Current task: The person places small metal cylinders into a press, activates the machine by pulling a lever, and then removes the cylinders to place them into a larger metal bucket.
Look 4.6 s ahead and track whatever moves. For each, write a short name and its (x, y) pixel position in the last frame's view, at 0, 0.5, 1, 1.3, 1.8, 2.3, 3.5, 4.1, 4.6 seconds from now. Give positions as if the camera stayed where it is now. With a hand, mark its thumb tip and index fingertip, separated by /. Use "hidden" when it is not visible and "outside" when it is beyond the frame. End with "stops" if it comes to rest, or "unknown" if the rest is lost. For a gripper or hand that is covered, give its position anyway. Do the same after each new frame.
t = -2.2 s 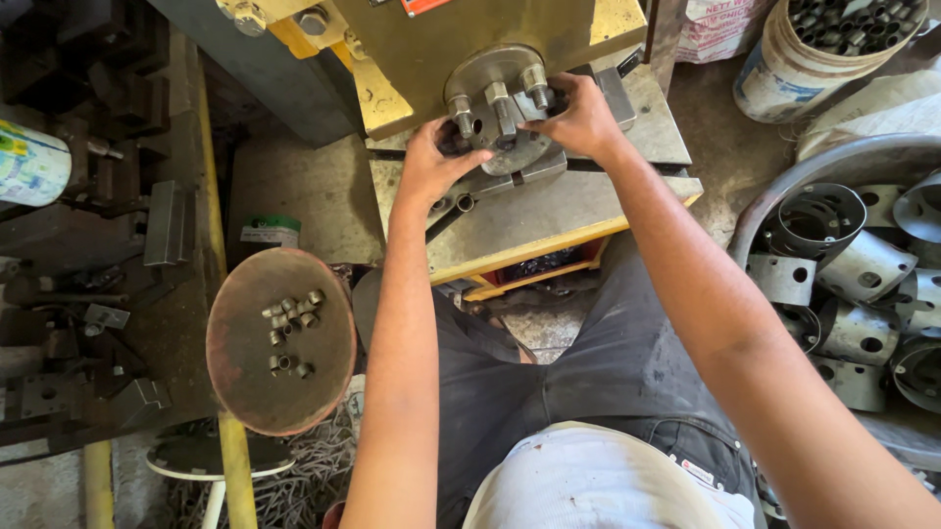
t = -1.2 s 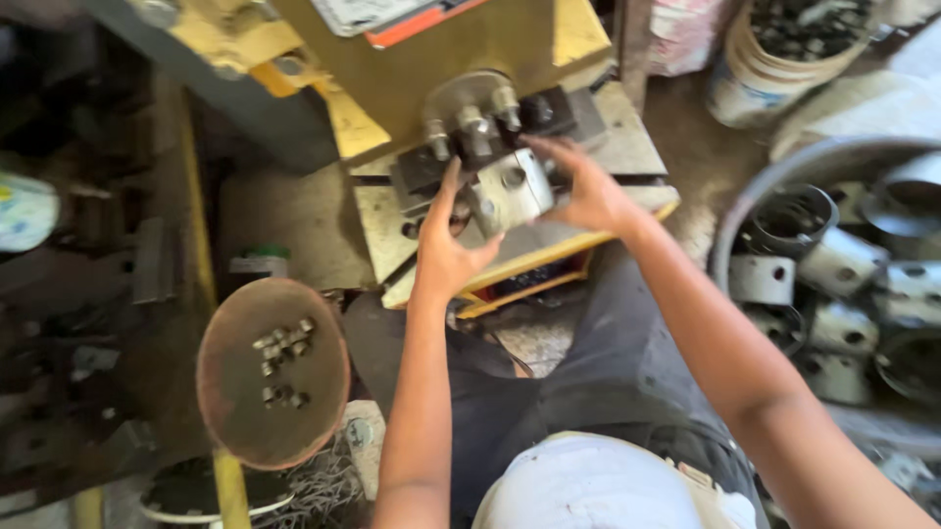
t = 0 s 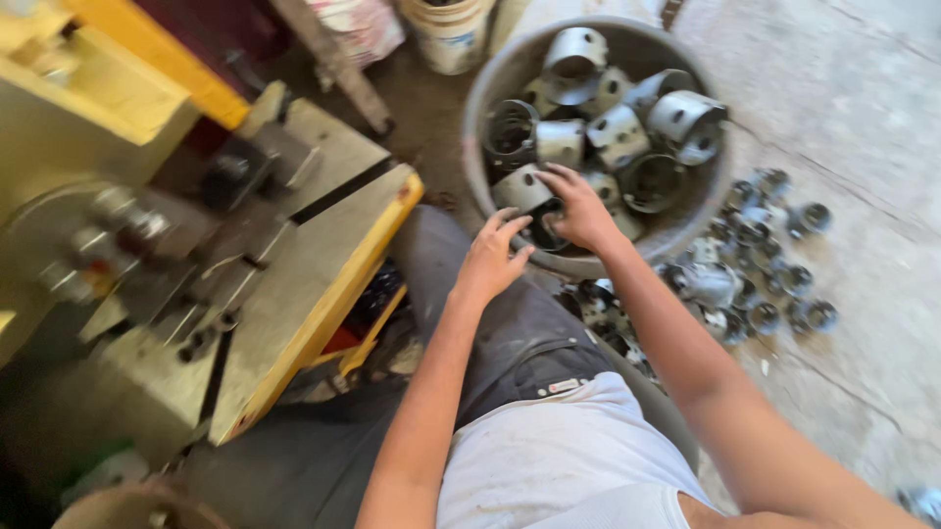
perforated metal cylinder: (523, 191) (479, 195) (276, 440) (330, 431) (312, 360) (197, 261) (204, 252) (202, 251) (193, 253)
small metal bushing: hidden hidden hidden hidden outside (151, 357) hidden hidden hidden
left hand: (529, 249)/(526, 215) (395, 347)/(362, 318) (317, 437)/(255, 421) (231, 517)/(209, 513) outside (172, 351)/(133, 350) (163, 247)/(165, 266) (166, 245)/(165, 263) (194, 275)/(133, 274)
right hand: (553, 220)/(540, 175) (511, 215)/(494, 158) (330, 419)/(256, 362) (368, 406)/(320, 372) (353, 356)/(325, 302) (224, 262)/(201, 204) (208, 250)/(188, 208) (204, 245)/(191, 209) (206, 241)/(194, 205)

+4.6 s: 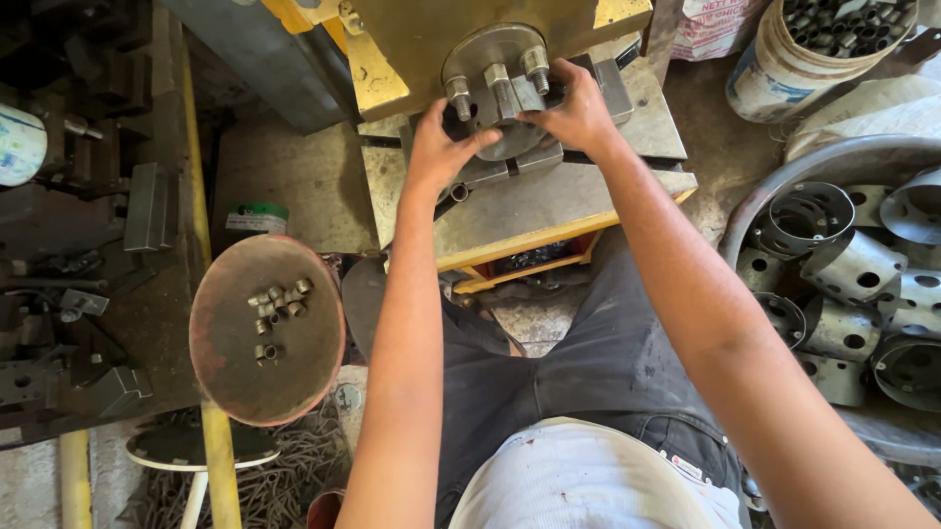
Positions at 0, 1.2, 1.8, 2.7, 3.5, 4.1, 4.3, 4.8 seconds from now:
perforated metal cylinder: (507, 118) (523, 131) (528, 215) (509, 116) stops
small metal bushing: hidden hidden (288, 296) (458, 111) hidden hidden hidden hidden
left hand: (499, 135)/(457, 96) (497, 183)/(459, 133) (319, 288)/(283, 275) (488, 109)/(468, 100) (494, 98)/(477, 97) (497, 100)/(481, 92) (497, 101)/(481, 99) (498, 134)/(483, 112)
right hand: (521, 116)/(540, 82) (534, 163)/(552, 93) (540, 236)/(554, 181) (514, 135)/(530, 89) (525, 123)/(537, 70) (527, 121)/(539, 75) (527, 122)/(538, 77) (527, 119)/(538, 90)

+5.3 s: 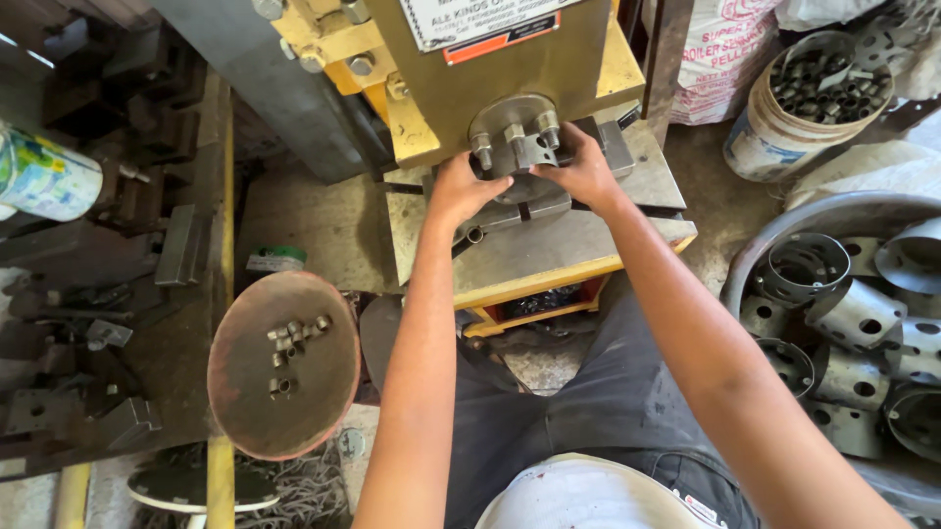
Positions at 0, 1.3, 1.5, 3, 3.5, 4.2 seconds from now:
left hand: (510, 183)/(485, 143) (333, 341)/(316, 327) (327, 323)/(308, 318) (493, 148)/(481, 150) (499, 146)/(486, 147) (510, 181)/(490, 150)
right hand: (534, 169)/(550, 126) (540, 200)/(560, 143) (525, 177)/(536, 139) (531, 165)/(537, 129) stops

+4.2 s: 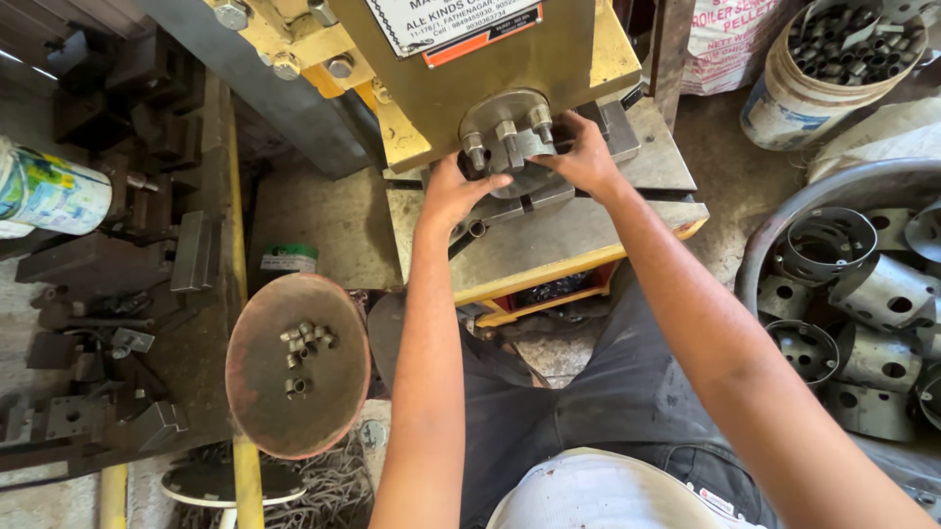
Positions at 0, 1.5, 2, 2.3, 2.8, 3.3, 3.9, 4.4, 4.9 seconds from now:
perforated metal cylinder: (522, 159) (510, 325) (497, 358) (479, 357) (520, 320) (540, 197) (514, 154) stops
small metal bushing: hidden hidden hidden hidden hidden (308, 345) (432, 244) (459, 223) (435, 245)
left hand: (509, 181)/(488, 150) (462, 381)/(464, 352) (471, 430)/(458, 390) (428, 408)/(434, 355) (340, 321)/(316, 315) (321, 333)/(313, 331) (467, 244)/(428, 221) (464, 226)/(458, 210) (442, 241)/(430, 231)
right hand: (532, 158)/(541, 126) (538, 336)/(520, 396) (526, 348)/(514, 328) (517, 378)/(479, 294) (538, 345)/(540, 284) (555, 229)/(573, 172) (529, 163)/(543, 114) (528, 156)/(544, 110) (526, 157)/(545, 106)

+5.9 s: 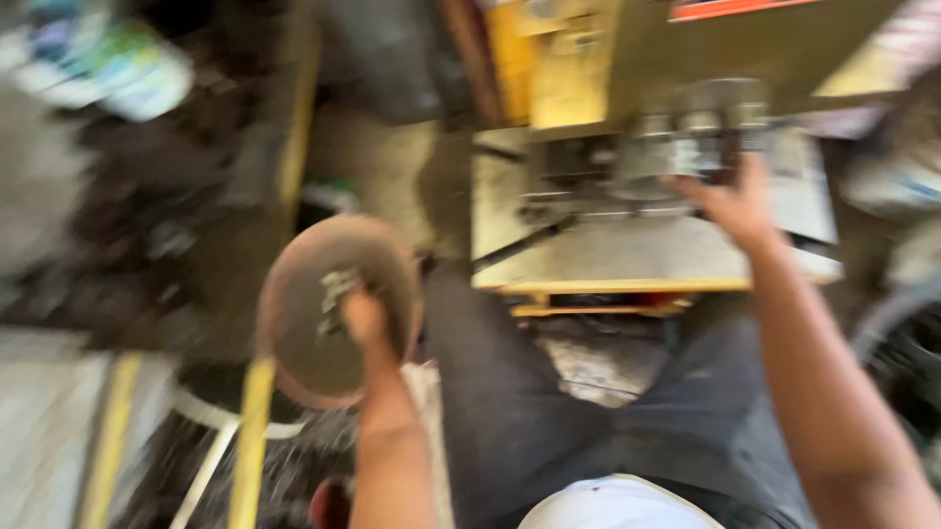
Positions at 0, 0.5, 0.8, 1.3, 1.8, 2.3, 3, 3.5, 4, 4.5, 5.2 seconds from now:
perforated metal cylinder: (657, 166) (641, 176) (639, 174) (651, 167) (659, 160) (661, 163) (655, 164) (646, 164) (648, 164) (652, 162) (657, 187)
small metal bushing: hidden (353, 296) (363, 296) (596, 155) hidden hidden hidden hidden hidden hidden hidden
left hand: (373, 288)/(353, 271) (375, 297)/(353, 282) (383, 290)/(359, 282) (617, 160)/(607, 139) (631, 136)/(624, 124) (652, 138)/(636, 128) (640, 141)/(630, 133) (625, 191)/(592, 136) (623, 184)/(584, 134) (626, 182)/(600, 137) (627, 217)/(601, 169)
right hand: (670, 183)/(689, 151) (661, 184)/(672, 150) (659, 191)/(674, 150) (664, 179)/(700, 132) (675, 175)/(700, 124) (671, 174)/(701, 132) (667, 169)/(694, 128) (665, 170)/(691, 128) (668, 168)/(695, 128) (669, 168)/(691, 135) (687, 208)/(700, 154)

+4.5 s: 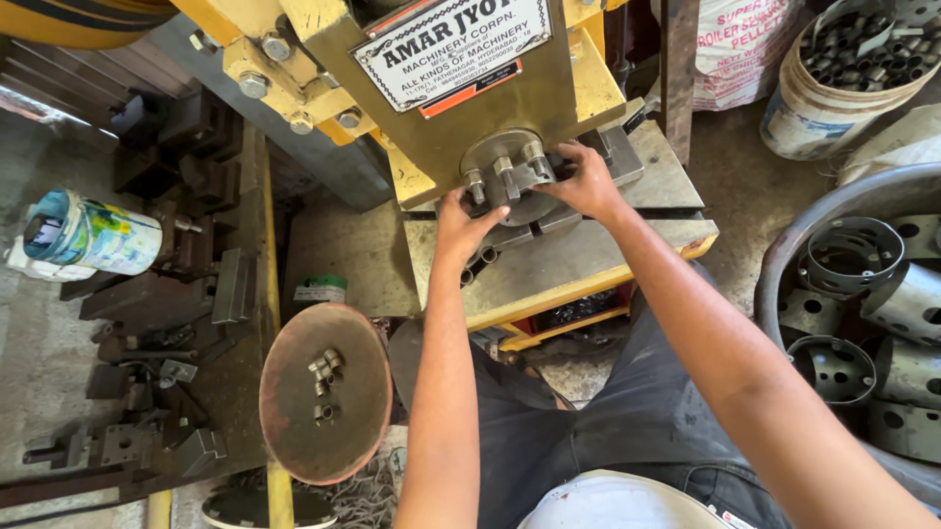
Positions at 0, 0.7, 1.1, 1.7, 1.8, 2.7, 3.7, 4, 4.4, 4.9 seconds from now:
perforated metal cylinder: (522, 187) (517, 210) (549, 304) (875, 385) outside hidden hidden hidden hidden hidden
perforated metal cylinder: hidden hidden outside outside outside (861, 322) (553, 311) (561, 325) (539, 291) (511, 194)
small metal bushing: hidden hidden hidden hidden hidden hidden hidden hidden (321, 388) (438, 247)
left hand: (506, 209)/(475, 180) (503, 242)/(470, 210) (516, 274)/(508, 271) (691, 407)/(698, 368) (694, 435)/(708, 400) (639, 403)/(636, 346) (343, 363)/(316, 364) (355, 384)/(328, 362) (346, 387)/(327, 380) (452, 253)/(427, 231)
right hand: (535, 187)/(545, 154) (543, 220)/(539, 172) (605, 280)/(580, 266) (884, 423)/(859, 418) outside (867, 366)/(864, 370) (564, 330)/(559, 289) (569, 341)/(567, 298) (549, 304)/(548, 256) (524, 204)/(526, 167)

